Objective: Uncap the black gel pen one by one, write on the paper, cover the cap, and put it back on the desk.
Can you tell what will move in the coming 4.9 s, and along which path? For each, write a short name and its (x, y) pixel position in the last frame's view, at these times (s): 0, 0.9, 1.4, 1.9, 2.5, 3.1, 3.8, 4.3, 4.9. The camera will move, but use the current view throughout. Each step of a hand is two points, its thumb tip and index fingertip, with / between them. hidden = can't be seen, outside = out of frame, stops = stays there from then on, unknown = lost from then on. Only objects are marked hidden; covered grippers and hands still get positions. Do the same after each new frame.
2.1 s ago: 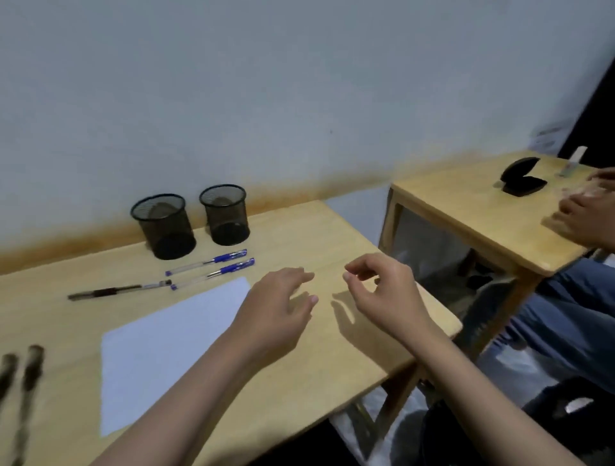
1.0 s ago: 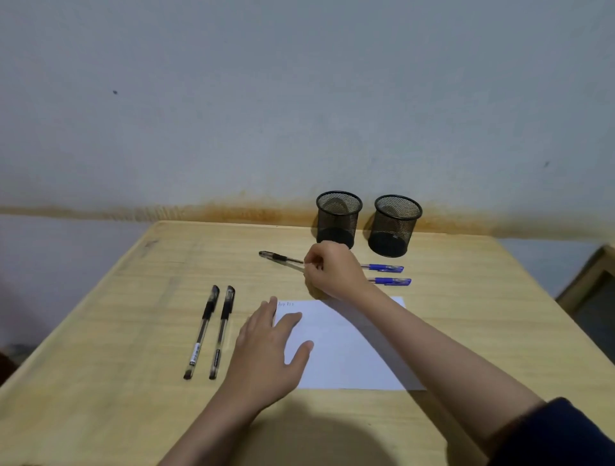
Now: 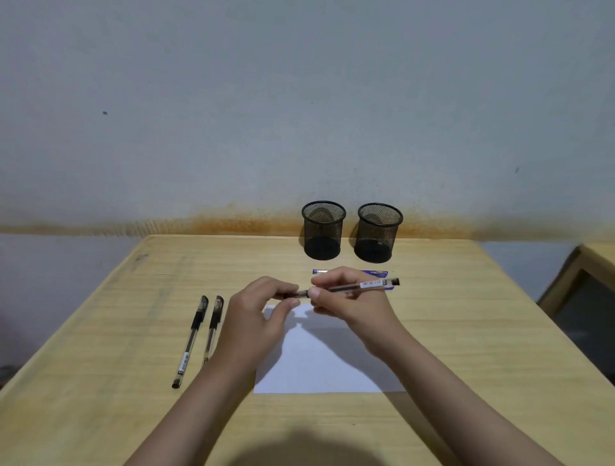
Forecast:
black gel pen: (344, 288) (347, 259) (318, 289) (322, 283) (323, 287) (320, 286) (323, 286) (330, 285) (315, 282)
black pen cap: (288, 295) (145, 302) (171, 321) stops
left hand: (295, 299)/(299, 291) (132, 307)/(140, 302) (162, 312)/(169, 304) (283, 343)/(276, 309) (288, 357)/(284, 311) (291, 354)/(285, 311) (289, 357)/(284, 311) (280, 340)/(274, 306) (168, 322)/(172, 314)
right hand: (310, 294)/(311, 286) (310, 253)/(310, 251) (284, 289)/(283, 290) (289, 284)/(298, 294) (297, 291)/(306, 296) (295, 294)/(303, 299) (299, 292)/(307, 296) (299, 279)/(307, 287) (292, 275)/(288, 282)

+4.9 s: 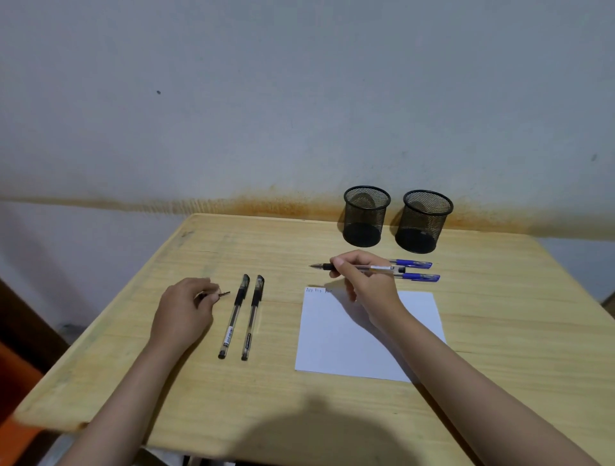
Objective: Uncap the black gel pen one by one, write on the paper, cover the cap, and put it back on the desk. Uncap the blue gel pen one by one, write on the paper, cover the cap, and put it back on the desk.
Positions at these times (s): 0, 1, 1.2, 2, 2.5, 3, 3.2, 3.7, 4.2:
black gel pen: (359, 268) (359, 286) (361, 288) (348, 308) (278, 316) (264, 316) stops
black pen cap: (213, 295) (300, 287) (305, 289) (318, 282) (274, 282) (267, 282) stops
blue gel pen: (403, 276) (403, 276) (403, 276) (403, 276) (403, 276) (403, 276) (403, 276) (386, 262) (380, 233)
blue pen cap: (430, 278) (430, 278) (430, 278) (430, 278) (430, 278) (430, 278) (430, 278) (389, 270) (337, 259)
left hand: (214, 296)/(218, 289) (304, 293)/(311, 282) (307, 293)/(314, 285) (313, 285)/(323, 275) (228, 302)/(221, 277) (225, 303)/(223, 276) (224, 304)/(222, 277) (228, 303)/(223, 276) (336, 277)/(328, 246)
right hand: (336, 260)/(332, 266) (332, 281)/(335, 285) (333, 287)/(334, 288) (335, 287)/(327, 286) (270, 300)/(277, 300) (281, 273)/(286, 272) (344, 258)/(346, 254) (393, 270)/(387, 269) (369, 235)/(376, 236)

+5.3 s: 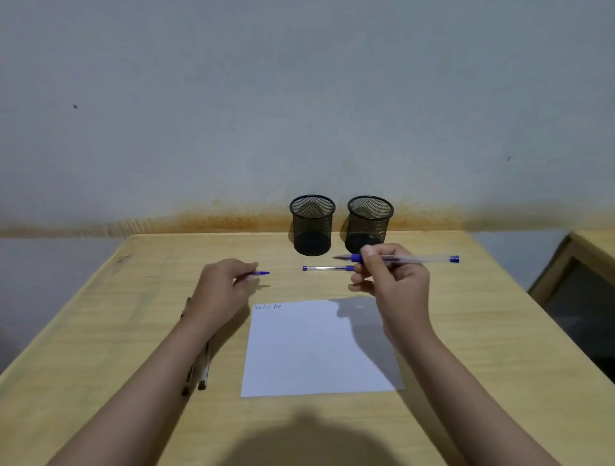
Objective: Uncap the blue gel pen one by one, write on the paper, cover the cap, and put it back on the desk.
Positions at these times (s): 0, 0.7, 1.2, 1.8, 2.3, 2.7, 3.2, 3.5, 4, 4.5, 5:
blue gel pen: (398, 258) (357, 268) (321, 278) (317, 282) (318, 282) (321, 280) (328, 278) (335, 276) (339, 280) (344, 286) (374, 329)
blue pen cap: (257, 274) (268, 287) (264, 289) (264, 289) (264, 289) (264, 289) (264, 289) (263, 289) (278, 281) (295, 285) (334, 305)
left hand: (250, 275)/(256, 264) (271, 297)/(268, 284) (291, 362)/(288, 312) (292, 362)/(289, 311) (293, 361)/(290, 311) (296, 361)/(289, 313) (299, 363)/(293, 317) (265, 292)/(262, 280) (272, 285)/(280, 279) (288, 286)/(300, 279) (317, 298)/(331, 291)
right hand: (365, 249)/(362, 256) (322, 269)/(327, 275) (295, 287)/(303, 289) (292, 291)/(303, 294) (296, 289)/(306, 293) (297, 289)/(307, 291) (302, 285)/(312, 289) (299, 267)/(312, 277) (316, 276)/(321, 279) (317, 283)/(327, 288) (355, 314)/(349, 313)

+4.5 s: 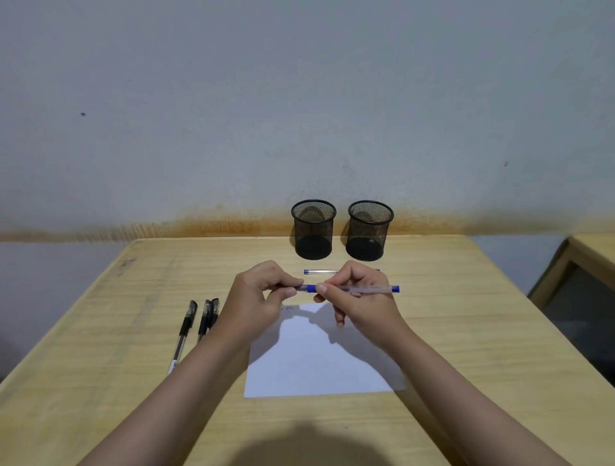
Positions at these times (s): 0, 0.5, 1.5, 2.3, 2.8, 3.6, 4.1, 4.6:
blue gel pen: (346, 288) (375, 330) (406, 338) stops
blue pen cap: (298, 287) (335, 306) (392, 310) stops
blue gel pen: (336, 272) (336, 272) (345, 273) (376, 265) (389, 291) (403, 249) (372, 270) (364, 272)
blue pen cap: (370, 272) (370, 272) (373, 273) (343, 290) (338, 305) (290, 302) (269, 284) (273, 287)
left hand: (291, 289)/(302, 282) (319, 300)/(332, 294) (372, 354)/(365, 316) (361, 326)/(338, 280) (345, 308)/(347, 292) (286, 305)/(288, 300) (267, 283)/(267, 281) (273, 282)/(271, 273)
right hand: (319, 286)/(328, 291) (356, 316)/(350, 315) (370, 272)/(368, 261) (358, 271)/(364, 269) (362, 287)/(360, 292) (387, 242)/(386, 250) (350, 263)/(347, 277) (334, 272)/(336, 278)

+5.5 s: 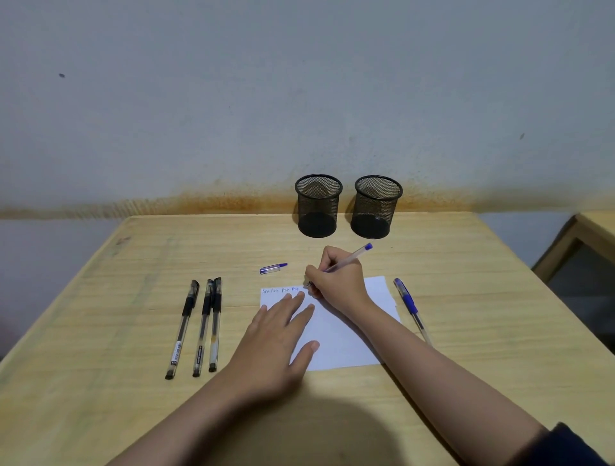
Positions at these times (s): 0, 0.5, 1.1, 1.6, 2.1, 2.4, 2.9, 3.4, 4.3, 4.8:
blue gel pen: (415, 313) (415, 313) (415, 313) (415, 313) (415, 313) (415, 313) (415, 313) (415, 313) (415, 313) (429, 328)
blue gel pen: (340, 264) (339, 263) (340, 261) (343, 261) (347, 261) (331, 263) (328, 259) (339, 263) (426, 307) (426, 311)
blue pen cap: (273, 268) (273, 268) (273, 268) (273, 268) (274, 267) (275, 266) (288, 256) (300, 250) (408, 275) (408, 281)
left hand: (314, 339)/(314, 296) (314, 340)/(314, 297) (314, 340)/(314, 298) (315, 341)/(315, 300) (267, 269)/(265, 254) (271, 266)/(274, 262) (285, 259)/(292, 252) (286, 250)/(300, 242) (345, 342)/(347, 310) (337, 322)/(336, 286)
right hand: (310, 268)/(320, 273) (311, 270)/(321, 274) (313, 269)/(324, 274) (316, 268)/(326, 272) (308, 252)/(321, 266) (311, 258)/(307, 262) (310, 254)/(311, 257) (312, 262)/(318, 257) (425, 295)/(419, 299) (409, 292)/(413, 300)

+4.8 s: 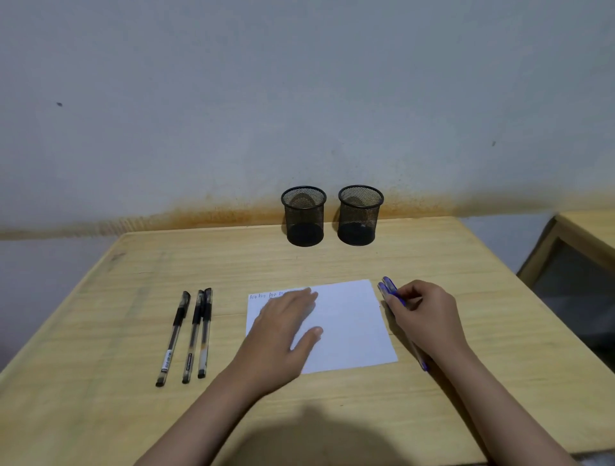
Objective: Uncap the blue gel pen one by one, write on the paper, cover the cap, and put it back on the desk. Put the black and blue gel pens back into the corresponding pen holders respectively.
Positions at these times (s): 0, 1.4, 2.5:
black gel pen: (206, 331) (238, 226) (298, 126)
black pen cap: (209, 296) (248, 208) (293, 110)
blue gel pen: (401, 325) (397, 234) (356, 183)
blue pen cap: (382, 289) (381, 198) (357, 159)
blue gel pen: (407, 312) (405, 233) (362, 187)
blue pen cap: (389, 284) (388, 195) (364, 156)
bunch of black gel pens: (184, 337) (226, 215) (297, 112)
left hand: (320, 325)/(318, 290) (241, 236)/(247, 225) (299, 141)/(290, 122)
right hand: (390, 295)/(394, 302) (381, 213)/(383, 208) (355, 169)/(353, 165)

